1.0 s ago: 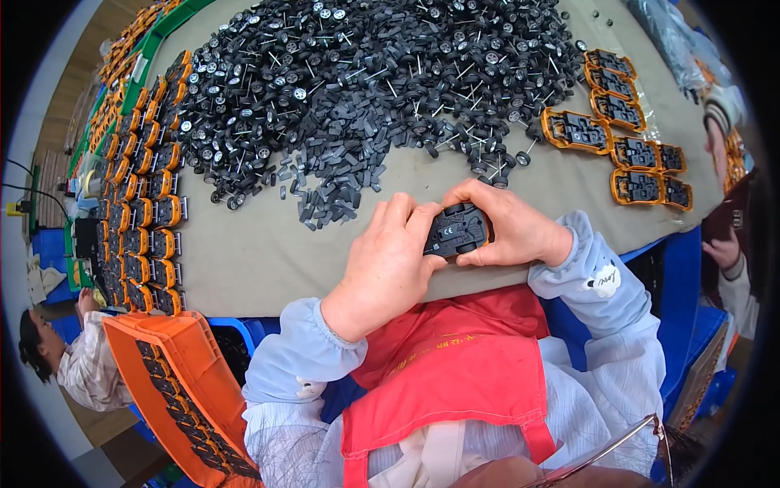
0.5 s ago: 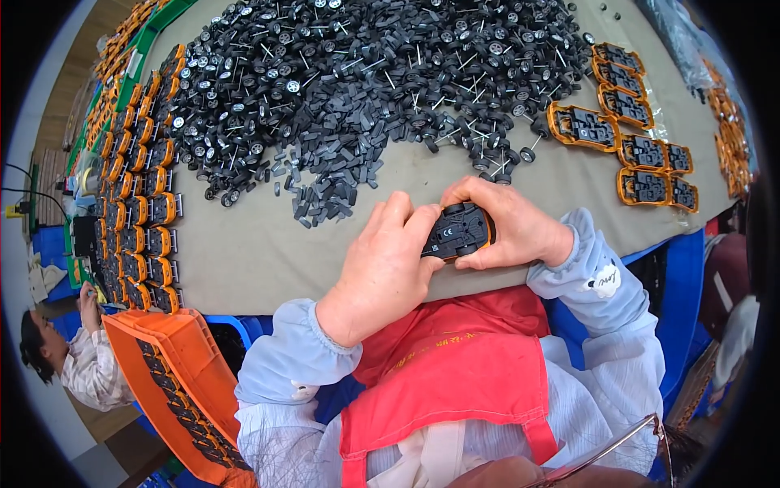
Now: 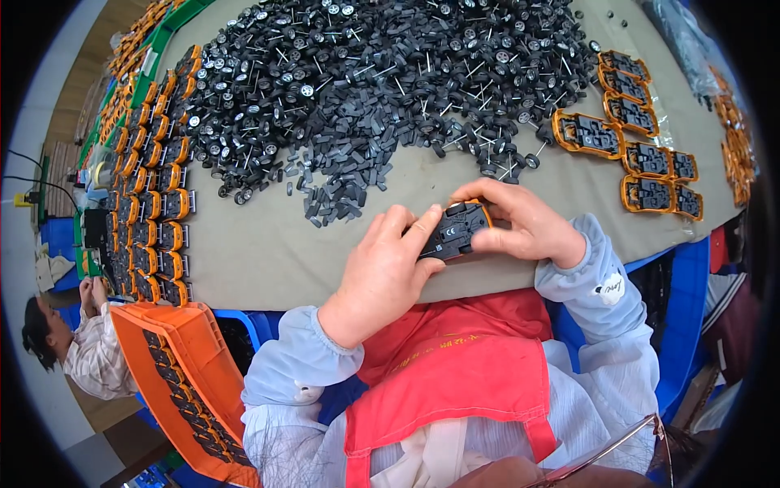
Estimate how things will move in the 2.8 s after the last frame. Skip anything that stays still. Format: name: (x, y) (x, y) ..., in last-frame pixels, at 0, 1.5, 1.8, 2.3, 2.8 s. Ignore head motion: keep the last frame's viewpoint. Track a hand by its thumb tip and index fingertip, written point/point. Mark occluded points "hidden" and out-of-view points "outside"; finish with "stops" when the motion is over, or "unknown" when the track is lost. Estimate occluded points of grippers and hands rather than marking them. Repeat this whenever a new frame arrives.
orange toy car with black chassis: (453, 231) (431, 229) (375, 245) (178, 433) (277, 454)
left hand: (434, 264)/(437, 209) (418, 235)/(400, 195) (366, 287)/(331, 227) (175, 430)/(164, 421) (277, 454)/(266, 447)
right hand: (474, 262)/(456, 197) (469, 242)/(453, 217) (431, 249)/(407, 216) (402, 166)/(391, 161) (417, 134)/(408, 125)

